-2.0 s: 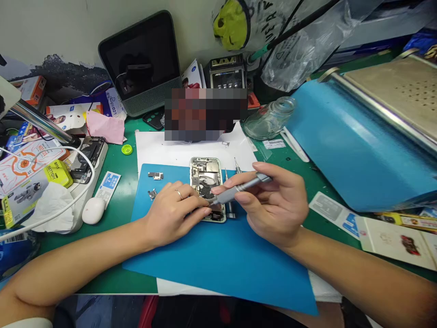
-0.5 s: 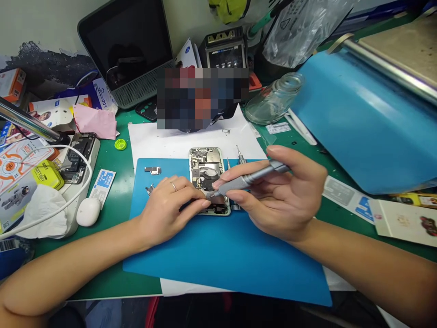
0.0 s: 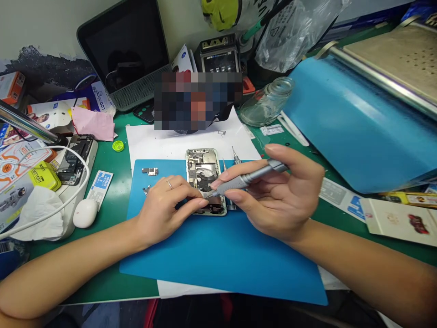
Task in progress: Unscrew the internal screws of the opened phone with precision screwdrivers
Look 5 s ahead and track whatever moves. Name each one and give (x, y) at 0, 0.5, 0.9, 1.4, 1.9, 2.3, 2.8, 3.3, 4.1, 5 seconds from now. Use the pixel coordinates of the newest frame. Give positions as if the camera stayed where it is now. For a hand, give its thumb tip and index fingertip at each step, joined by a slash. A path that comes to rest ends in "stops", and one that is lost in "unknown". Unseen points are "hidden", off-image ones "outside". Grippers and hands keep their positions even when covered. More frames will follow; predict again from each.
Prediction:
right hand: (224, 196)/(273, 151) (224, 194)/(268, 153) (226, 192)/(268, 153) (224, 189)/(263, 151) stops

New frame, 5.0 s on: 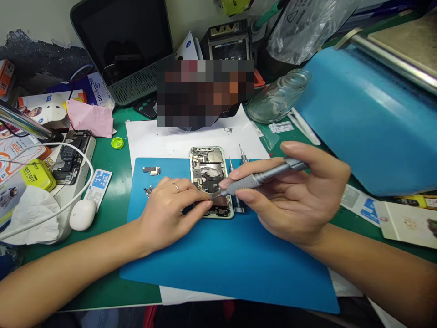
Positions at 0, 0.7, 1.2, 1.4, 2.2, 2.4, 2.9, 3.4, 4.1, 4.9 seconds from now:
grey precision screwdriver: (258, 179) (260, 178) (258, 178) (258, 178) (257, 178) (257, 178) (257, 179) (230, 201) (225, 200) (247, 179)
left hand: (212, 200)/(210, 202) (211, 202)/(211, 201) (210, 201)/(210, 201) (211, 201)/(211, 202) (213, 202)/(212, 203) (212, 203)/(212, 202) (205, 205)/(209, 198) (217, 257)/(212, 244) (216, 246)/(215, 217) (211, 211)/(214, 208)
right hand: (230, 195)/(287, 152) (231, 194)/(288, 153) (230, 194)/(287, 155) (230, 194)/(285, 150) (229, 195)/(282, 149) (230, 194)/(281, 149) (231, 193)/(283, 151) (214, 209)/(231, 187) (213, 209)/(228, 186) (234, 185)/(261, 146)

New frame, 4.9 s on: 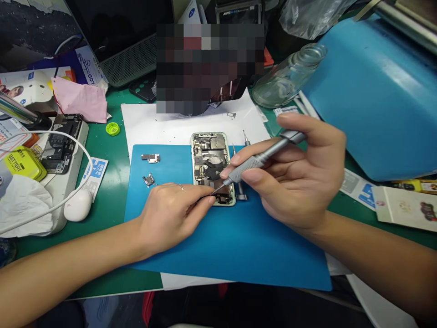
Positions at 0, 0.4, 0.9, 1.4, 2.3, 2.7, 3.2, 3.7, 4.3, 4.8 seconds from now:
grey precision screwdriver: (257, 161) (259, 162) (261, 163) (262, 162) (233, 186) (231, 187) (226, 193) (223, 197) stops
left hand: (212, 198)/(216, 195) (214, 197)/(218, 196) (215, 198)/(219, 194) (219, 203)/(211, 196) (229, 243)/(201, 238) (229, 244)/(202, 239) (229, 243)/(202, 238) (230, 239)/(202, 238) stops
right hand: (240, 170)/(279, 121) (239, 175)/(283, 127) (240, 174)/(281, 124) (241, 175)/(294, 124) (219, 196)/(238, 168) (219, 197)/(235, 167) (226, 204)/(232, 182) (231, 201)/(218, 188) (225, 206)/(214, 204) (235, 205)/(213, 199)

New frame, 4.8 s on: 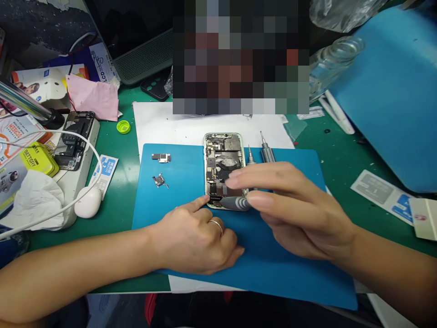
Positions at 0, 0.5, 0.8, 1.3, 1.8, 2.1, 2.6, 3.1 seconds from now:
grey precision screwdriver: (241, 203) (238, 206) (238, 205) (239, 199) (238, 201) (263, 191) (297, 177) (324, 166)
left hand: (245, 245)/(213, 241) (242, 241)/(216, 240) (242, 241)/(216, 241) (241, 239)/(215, 237) (242, 239)/(214, 237) (239, 237)/(214, 237) (239, 239)/(212, 237) (238, 242)/(209, 237)
right hand: (254, 211)/(232, 203) (249, 212)/(230, 215) (244, 210)/(225, 206) (244, 214)/(224, 205) (249, 209)/(231, 207) (239, 210)/(224, 213) (234, 208)/(225, 200) (324, 189)/(307, 180)

